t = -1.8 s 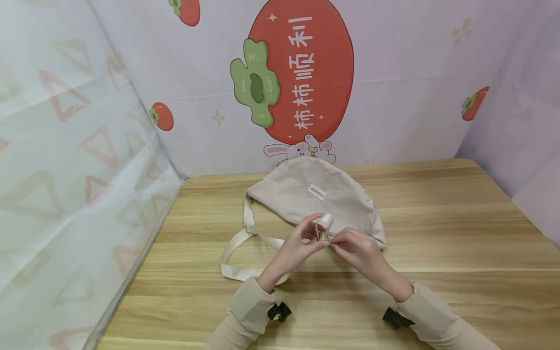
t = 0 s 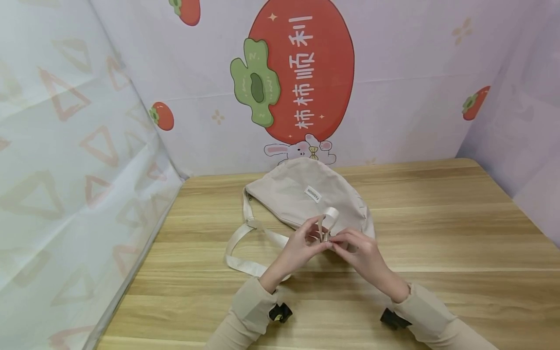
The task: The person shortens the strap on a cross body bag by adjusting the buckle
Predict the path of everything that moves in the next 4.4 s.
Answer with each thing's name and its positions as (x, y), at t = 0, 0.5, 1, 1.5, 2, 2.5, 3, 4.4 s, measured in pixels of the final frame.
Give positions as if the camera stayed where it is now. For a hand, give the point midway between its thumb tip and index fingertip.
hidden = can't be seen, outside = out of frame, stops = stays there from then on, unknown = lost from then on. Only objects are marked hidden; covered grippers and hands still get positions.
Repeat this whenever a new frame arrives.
left hand: (329, 231) (323, 240) (315, 246) (299, 252) (287, 255) (278, 256) (283, 251) (259, 235)
right hand: (331, 245) (334, 245) (341, 243) (349, 240) (353, 238) (358, 238) (354, 243) (365, 272)

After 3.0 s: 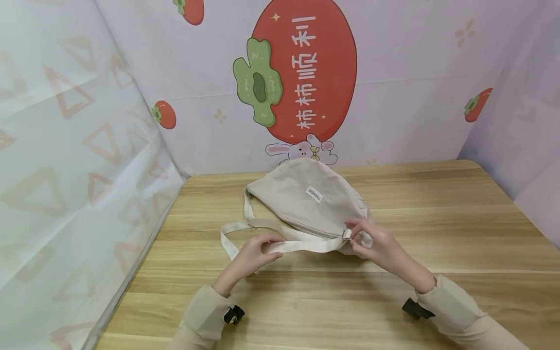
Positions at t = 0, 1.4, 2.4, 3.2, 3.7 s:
beige crossbody bag: (310, 201) (319, 203) (327, 197) (332, 195) (334, 195)
left hand: (284, 250) (260, 234) (244, 238) (241, 242) (242, 246)
right hand: (355, 242) (365, 271) (389, 263) (406, 242) (411, 237)

